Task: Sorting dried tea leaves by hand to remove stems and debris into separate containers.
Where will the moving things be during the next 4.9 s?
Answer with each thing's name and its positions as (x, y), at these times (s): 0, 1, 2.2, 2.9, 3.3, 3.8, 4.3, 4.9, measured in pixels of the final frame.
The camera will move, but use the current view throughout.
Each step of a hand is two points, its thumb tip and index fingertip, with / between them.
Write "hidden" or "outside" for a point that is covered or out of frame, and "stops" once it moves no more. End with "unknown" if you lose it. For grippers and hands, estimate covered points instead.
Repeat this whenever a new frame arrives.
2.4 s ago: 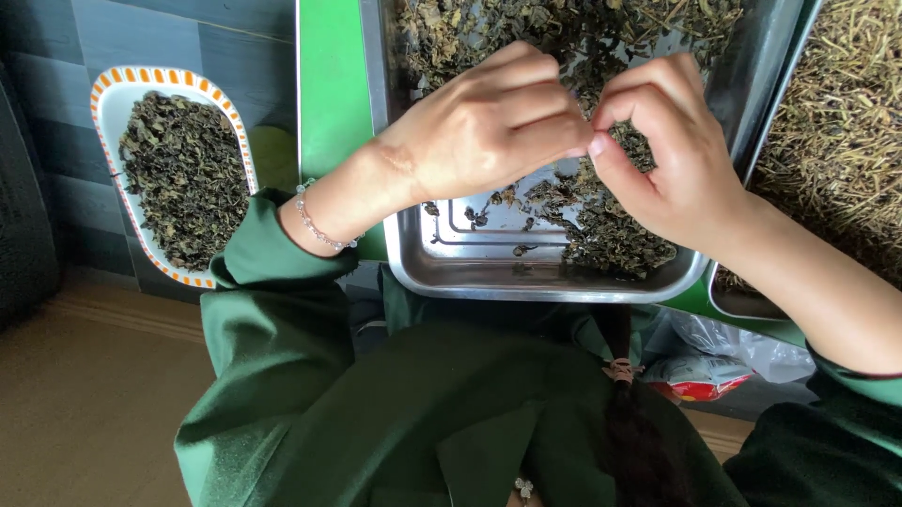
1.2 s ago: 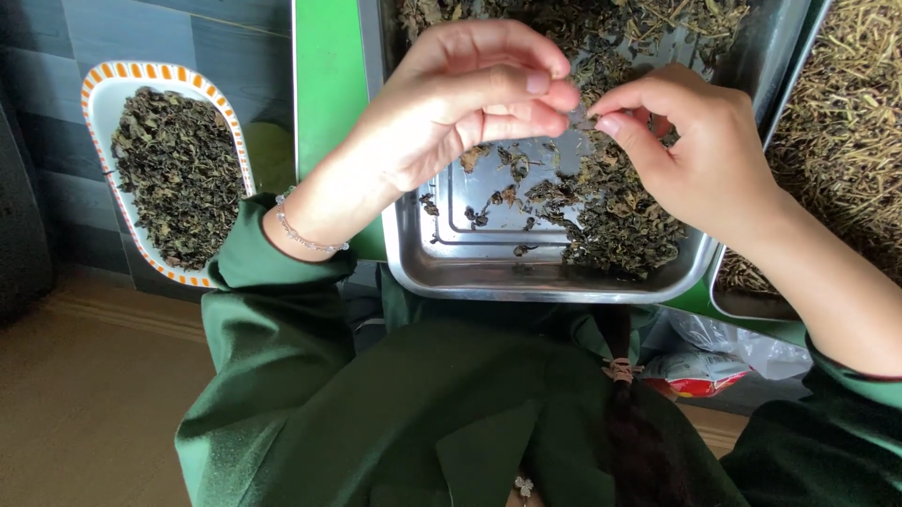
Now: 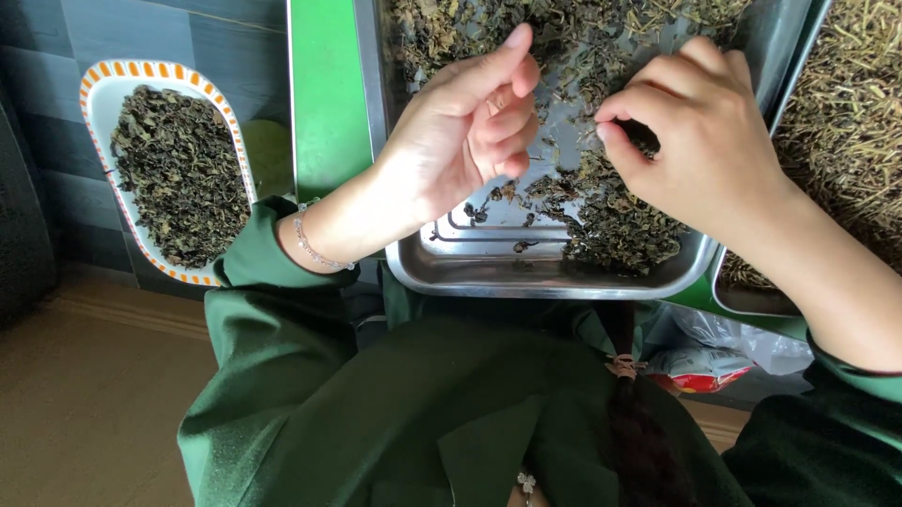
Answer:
small bunch of brown tea stems: hidden (532, 140) (490, 108) (493, 107) (478, 90) (485, 98) stops
left hand: (515, 43)/(521, 95) (546, 62)/(623, 94) (505, 31)/(518, 83) (506, 25)/(580, 27) (471, 11)/(531, 19) (484, 18)/(542, 33) (486, 16)/(543, 36) (488, 19)/(566, 30)
right hand: (601, 119)/(611, 120) (611, 124)/(617, 111) (578, 127)/(592, 126) (601, 111)/(625, 101) (551, 145)/(567, 140) (566, 133)/(590, 139) (557, 132)/(589, 141) (592, 144)/(604, 156)

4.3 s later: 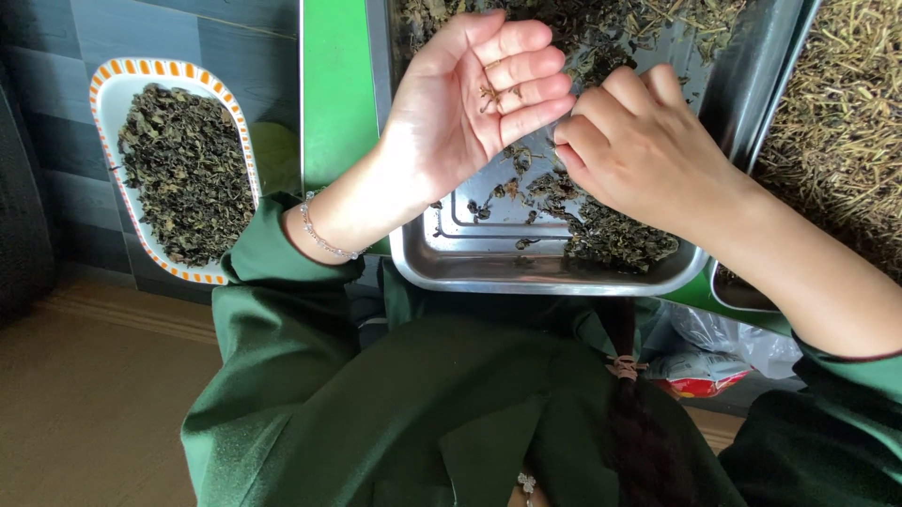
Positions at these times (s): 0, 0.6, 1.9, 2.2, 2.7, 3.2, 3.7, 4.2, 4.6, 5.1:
small bunch of brown tea stems: (493, 97) (495, 98) (495, 94) (493, 95) (494, 96) (504, 112) (490, 85) (492, 85) stops
left hand: (496, 20)/(550, 38) (498, 21)/(572, 33) (502, 14)/(572, 35) (502, 16)/(570, 41) (506, 19)/(570, 43) (530, 37)/(598, 54) (496, 5)/(581, 16) (499, 8)/(577, 22) (498, 12)/(580, 25) (498, 3)/(580, 12)
right hand: (560, 134)/(591, 142) (594, 144)/(606, 155) (567, 119)/(590, 101) (573, 117)/(593, 112) (571, 120)/(592, 122) (607, 126)/(614, 128) (549, 177)/(540, 169) (555, 162)/(547, 161) (574, 140)/(585, 145) (550, 160)/(561, 175)

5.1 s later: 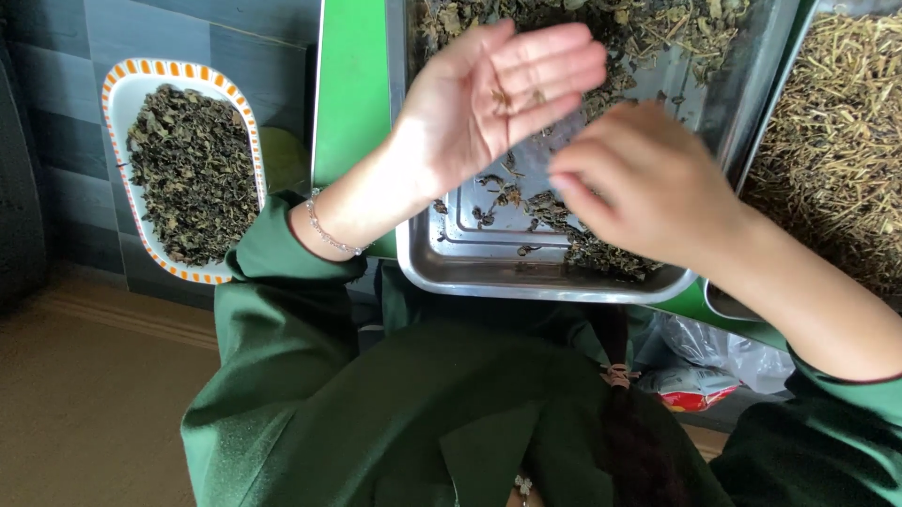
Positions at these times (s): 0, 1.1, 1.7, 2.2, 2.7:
small bunch of brown tea stems: (507, 97) (512, 108) (506, 96) (509, 130) hidden
left hand: (511, 24)/(585, 35) (512, 42)/(584, 51) (496, 30)/(572, 36) (551, 90)/(562, 122) (581, 164)/(595, 147)
right hand: (552, 171)/(562, 186) (541, 140)/(547, 118) (515, 188)/(526, 186) (587, 151)/(587, 155) (604, 145)/(601, 141)

